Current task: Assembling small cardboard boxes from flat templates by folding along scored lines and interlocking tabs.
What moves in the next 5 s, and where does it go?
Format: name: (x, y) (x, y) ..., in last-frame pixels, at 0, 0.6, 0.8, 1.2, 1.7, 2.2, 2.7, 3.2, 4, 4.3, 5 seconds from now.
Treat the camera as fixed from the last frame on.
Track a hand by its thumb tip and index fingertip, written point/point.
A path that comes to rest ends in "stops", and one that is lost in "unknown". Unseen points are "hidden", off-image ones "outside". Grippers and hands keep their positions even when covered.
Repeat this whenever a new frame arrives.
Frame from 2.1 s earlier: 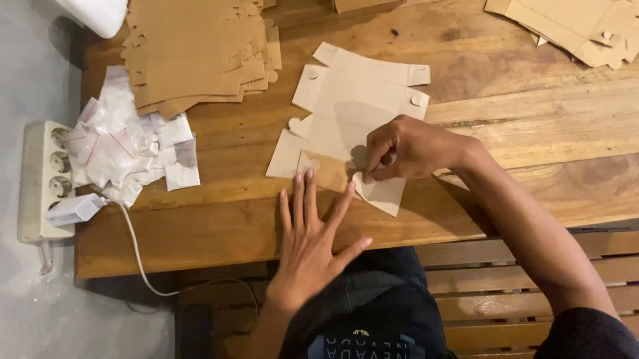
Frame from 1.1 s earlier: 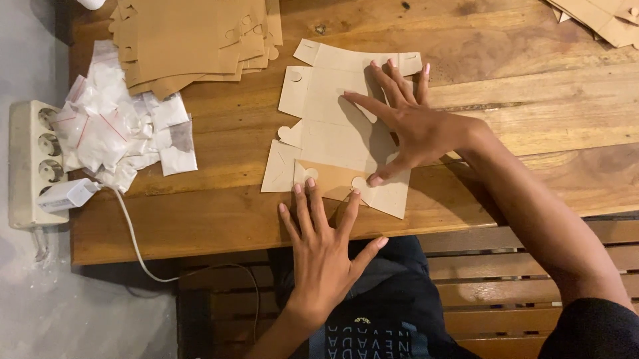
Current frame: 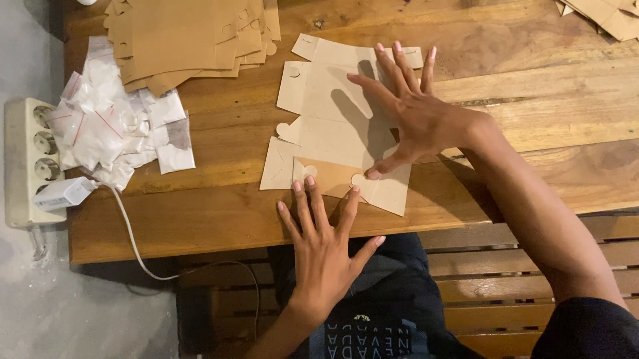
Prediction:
left hand: (384, 237)/(356, 183) (387, 238)/(357, 178) (386, 239)/(358, 178) (383, 241)/(358, 177) (382, 242)/(358, 178) (381, 241)/(359, 179) (380, 242)/(358, 179) (377, 242)/(359, 178) (373, 240)/(360, 179) (370, 242)/(358, 178) (369, 239)/(338, 183)
right hand: (370, 184)/(346, 73) (367, 202)/(326, 103) (370, 197)/(334, 92) (381, 180)/(352, 78) (370, 205)/(330, 103) (378, 183)/(353, 80) (367, 205)/(326, 108) (374, 183)/(349, 86) (374, 185)/(345, 87) (370, 197)/(330, 109) (334, 152)/(321, 105)

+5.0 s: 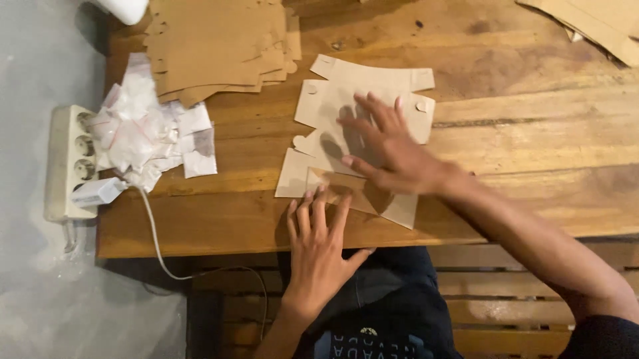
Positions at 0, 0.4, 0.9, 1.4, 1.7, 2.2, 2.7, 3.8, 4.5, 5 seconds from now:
flat cardboard box template: (359, 141) (352, 136) (348, 131) stops
left hand: (375, 249)/(347, 193) (373, 256)/(360, 199) (352, 257)/(347, 204) (313, 182)/(307, 173) (318, 183)/(307, 176) (323, 203)/(313, 186) (317, 187)/(311, 169) (317, 192)/(310, 165) (318, 193)/(307, 166) (322, 202)/(307, 166)
right hand: (344, 163)/(334, 119) (341, 143)/(337, 128) (322, 162)/(312, 142) (327, 189)/(305, 149) (329, 189)/(302, 131) (329, 191)/(305, 132) stops

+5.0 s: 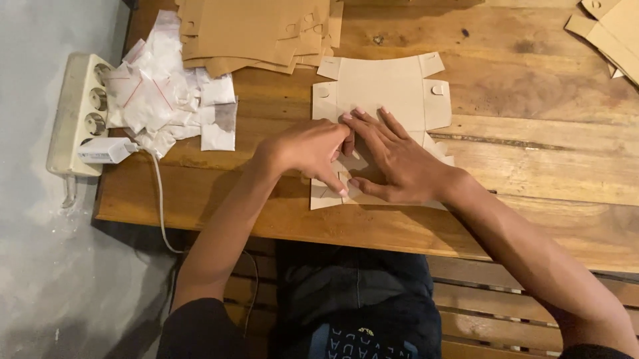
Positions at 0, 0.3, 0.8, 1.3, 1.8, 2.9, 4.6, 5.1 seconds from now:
flat cardboard box template: (380, 132) (381, 131) (381, 132) (383, 130) (383, 131) (387, 132) (393, 149) (393, 157)
left hand: (344, 198)/(332, 159) (337, 192)/(328, 160) (338, 180)/(332, 156) (345, 202)/(335, 156) (342, 202)/(334, 159) (334, 189)/(344, 184) (373, 149)/(378, 120) (376, 157)/(377, 125)
right hand: (351, 187)/(343, 121) (352, 188)/(342, 122) (355, 189)/(343, 122) (351, 186)/(344, 121) (352, 186)/(344, 122) (451, 188)/(440, 188) (449, 295)/(429, 268) unknown

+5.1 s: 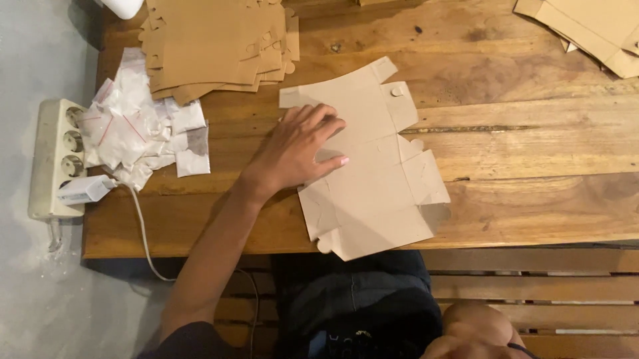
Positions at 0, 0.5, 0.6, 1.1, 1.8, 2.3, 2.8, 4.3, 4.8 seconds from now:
flat cardboard box template: (361, 160) (361, 169) (361, 170) (383, 161) (378, 158) (347, 159) (336, 161) (348, 165) (347, 166)
left hand: (344, 162)/(342, 131) (355, 161)/(350, 120) (363, 179)/(368, 127) (363, 165)/(351, 128) (372, 178)/(380, 134) (360, 196)/(364, 148) (340, 147)/(346, 104) (375, 190)/(370, 126) (376, 188)/(370, 124)

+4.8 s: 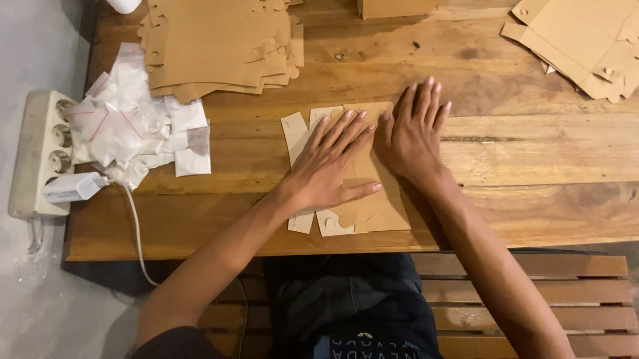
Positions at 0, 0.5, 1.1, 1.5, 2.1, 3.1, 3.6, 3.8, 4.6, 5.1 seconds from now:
left hand: (379, 191)/(372, 129) (380, 197)/(375, 133) (370, 176)/(375, 132) stops
right hand: (384, 112)/(411, 85) (383, 208)/(394, 168) (378, 124)/(396, 91) (384, 88)/(405, 58) (391, 184)/(400, 149) (385, 105)/(399, 72) (384, 202)/(394, 163) (383, 197)/(393, 158) (384, 98)/(396, 65) (382, 159)/(392, 125)

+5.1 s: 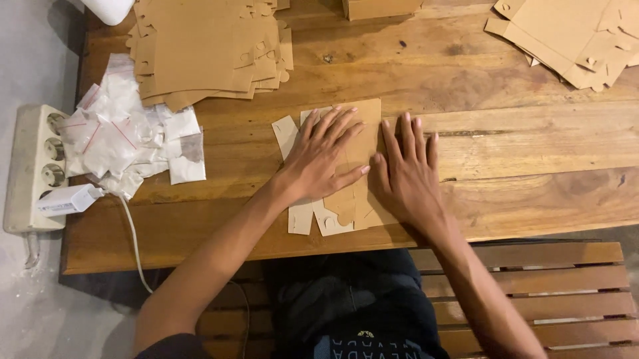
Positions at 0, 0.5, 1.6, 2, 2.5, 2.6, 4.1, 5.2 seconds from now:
flat cardboard box template: (341, 168) (341, 168) (341, 166) (341, 165) (342, 164) (342, 165) (341, 164) (341, 149)
left hand: (366, 172)/(364, 128) (366, 172)/(363, 128) (368, 166)/(364, 118) (367, 168)/(362, 124) (367, 168)/(363, 124) (367, 168)/(363, 125) (368, 171)/(364, 124) (303, 137)/(289, 110)
right hand: (375, 157)/(383, 123) (379, 164)/(393, 132) (372, 104)/(380, 74) (391, 201)/(395, 163) (372, 145)/(398, 110) (370, 133)/(397, 98) (373, 152)/(389, 119) (370, 110)/(376, 81)

